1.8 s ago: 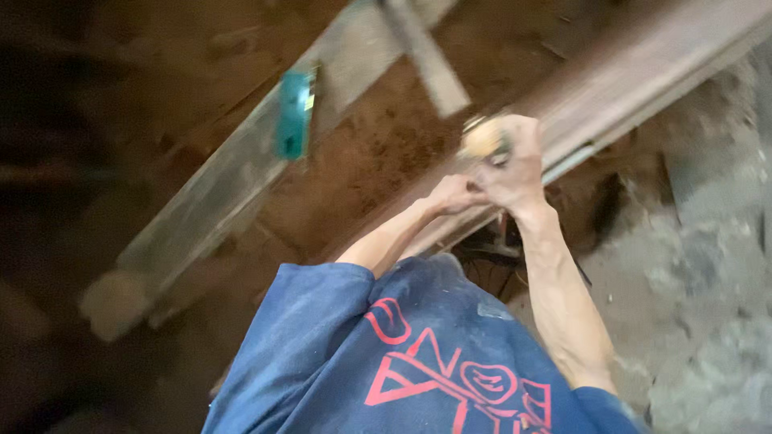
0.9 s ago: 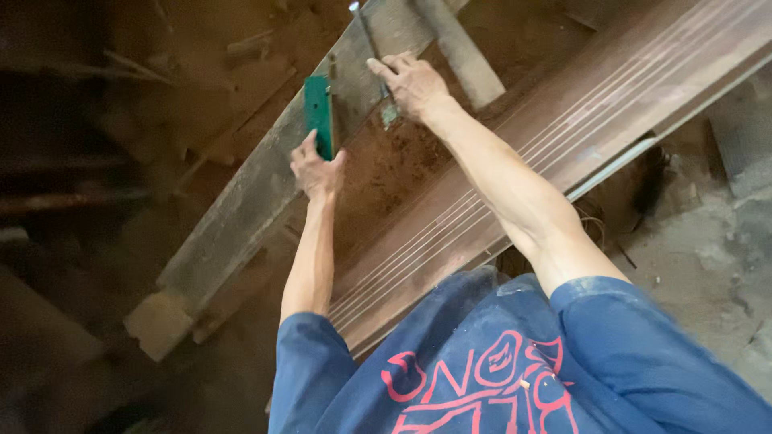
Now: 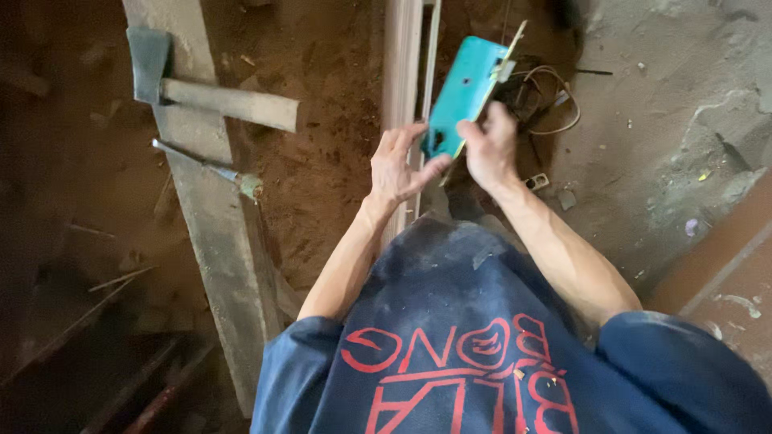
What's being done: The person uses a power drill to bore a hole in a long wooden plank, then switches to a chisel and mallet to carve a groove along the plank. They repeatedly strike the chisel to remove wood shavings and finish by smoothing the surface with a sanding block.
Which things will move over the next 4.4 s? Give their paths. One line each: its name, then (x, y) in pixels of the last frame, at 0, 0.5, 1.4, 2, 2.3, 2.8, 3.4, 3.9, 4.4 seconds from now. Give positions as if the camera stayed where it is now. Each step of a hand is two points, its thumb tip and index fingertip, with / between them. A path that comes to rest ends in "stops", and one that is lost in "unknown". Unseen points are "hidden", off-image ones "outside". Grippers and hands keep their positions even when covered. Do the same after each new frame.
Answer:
green mortise lock with brass faceplate: (468, 96) (444, 58) (436, 35) (437, 56) (440, 52) (443, 28) (439, 24) (413, 48) (401, 52)
left hand: (433, 151)/(412, 124) (407, 203)/(388, 156) (449, 145)/(411, 112) (439, 144)/(422, 133) (442, 144)/(429, 137) (433, 136)/(424, 123) (429, 130)/(423, 116) (407, 119)/(397, 105) (406, 125)/(394, 112)
right hand: (461, 126)/(465, 111) (444, 92)/(451, 85) (430, 77)/(453, 65) (434, 67)/(447, 40) (431, 80)/(448, 41) (429, 78)/(443, 39) (425, 75)/(443, 37) (414, 84)/(429, 44) (410, 86)/(409, 65)

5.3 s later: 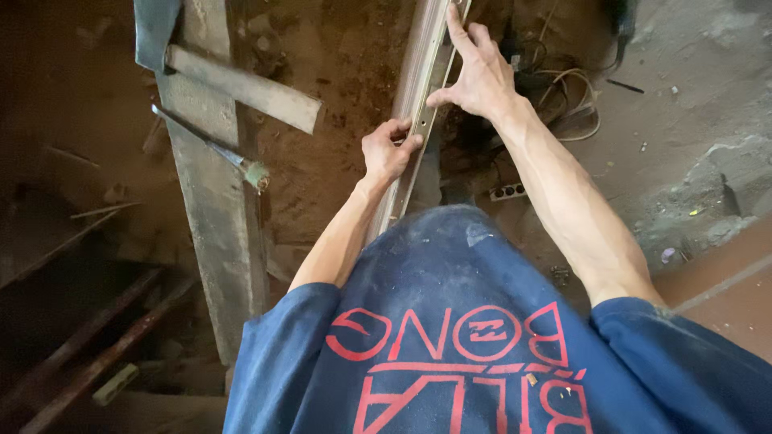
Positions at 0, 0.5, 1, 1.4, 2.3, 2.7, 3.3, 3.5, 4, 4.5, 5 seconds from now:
green mortise lock with brass faceplate: (443, 63) (441, 74) (427, 89) (426, 91) (450, 77) (450, 77) (428, 44) (422, 43) (414, 31) (411, 40) (469, 74)
left hand: (420, 137)/(410, 120) (419, 130)/(409, 117) (418, 139)/(411, 111) (423, 140)/(415, 113) (423, 134)/(402, 103) (446, 140)/(433, 116) (432, 104)/(423, 89) (434, 104)/(417, 90) (440, 94)/(420, 82) (444, 90)/(421, 75) (473, 130)/(457, 114)
right hand: (433, 109)/(453, 8) (431, 102)/(448, 14) (430, 92)/(457, 29) (440, 94)/(465, 42) (530, 162)/(555, 136) (525, 173)/(539, 156) (430, 22)/outside outside (436, 1)/outside (438, 21)/(454, 3) (488, 66)/(493, 46)

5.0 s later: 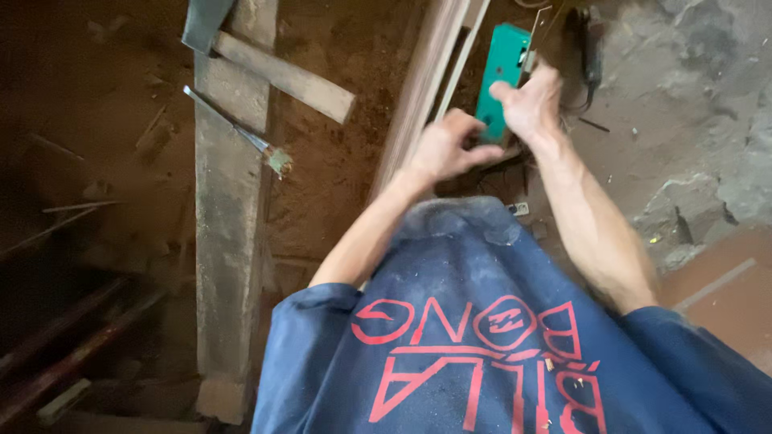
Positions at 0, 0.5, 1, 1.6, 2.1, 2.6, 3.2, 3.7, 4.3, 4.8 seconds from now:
green mortise lock with brass faceplate: (503, 80) (461, 87) (441, 75) (420, 95) (422, 99) (455, 97) (455, 97) (455, 97) (458, 71) (458, 71)
left hand: (485, 140)/(470, 126) (412, 110)/(415, 112) (430, 134)/(428, 126) (421, 139)/(409, 124) (429, 148)/(417, 134) (418, 153)/(403, 138) (521, 279)/(527, 249) outside (434, 132)/(420, 116) (432, 141)/(419, 128)
right hand: (499, 87)/(504, 71) (445, 106)/(449, 108) (439, 102)/(441, 99) (462, 82)/(467, 68) (448, 82)/(458, 77) (476, 134)/(477, 144) (535, 169)/(525, 167) (519, 183)/(519, 176) (434, 114)/(440, 93) (434, 122)/(438, 103)

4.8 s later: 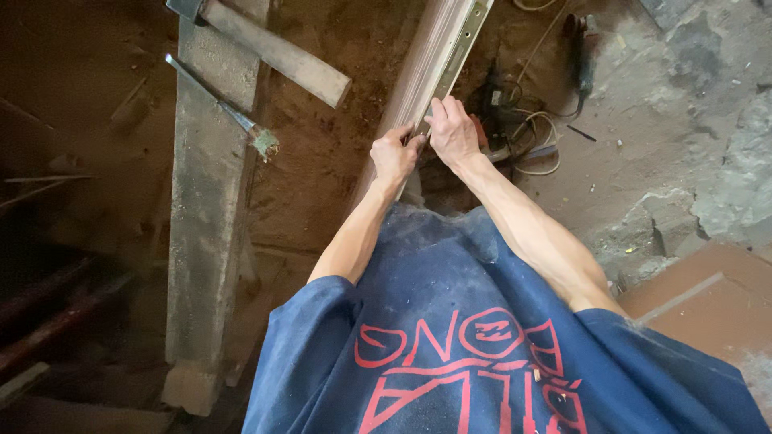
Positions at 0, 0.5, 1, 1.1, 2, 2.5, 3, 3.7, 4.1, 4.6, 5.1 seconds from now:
green mortise lock with brass faceplate: (455, 66) (452, 70) (457, 71) (458, 73) (530, 149) (530, 149) (422, 44) (432, 49) (384, 6) outside outside
left hand: (424, 136)/(411, 122) (431, 140)/(420, 129) (428, 135)/(419, 128) (428, 135)/(419, 129) (536, 265)/(544, 227) (562, 171)/(562, 148) (415, 112)/(400, 94) (430, 109)/(416, 91) (426, 86)/(412, 61) (417, 61)/(386, 28) (433, 102)/(417, 85)
right hand: (427, 118)/(432, 99) (433, 121)/(440, 106) (433, 120)/(440, 105) (433, 119)/(439, 106) (510, 173)/(509, 167) (500, 187)/(501, 178) (404, 98)/(411, 79) (423, 106)/(432, 95) (416, 57)/(434, 41) outside outside

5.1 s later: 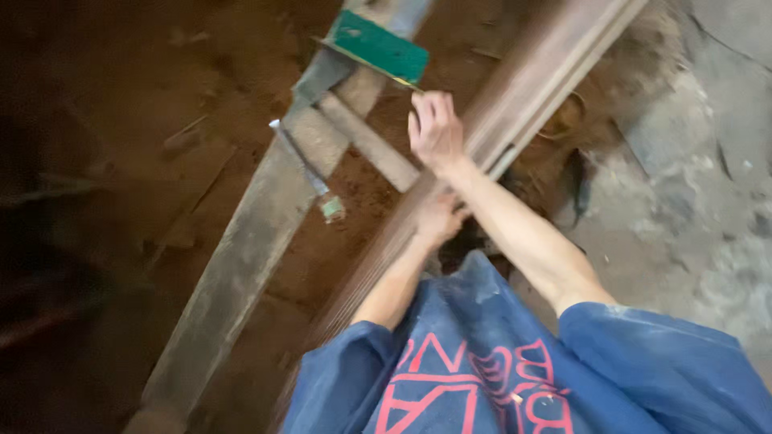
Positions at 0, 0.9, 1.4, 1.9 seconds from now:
left hand: (475, 207)/(462, 191) (360, 302)/(348, 274) (370, 303)/(358, 292) (384, 299)/(381, 293)
right hand: (411, 114)/(413, 99) (403, 271)/(385, 242) (411, 278)/(399, 248) (410, 287)/(407, 256)

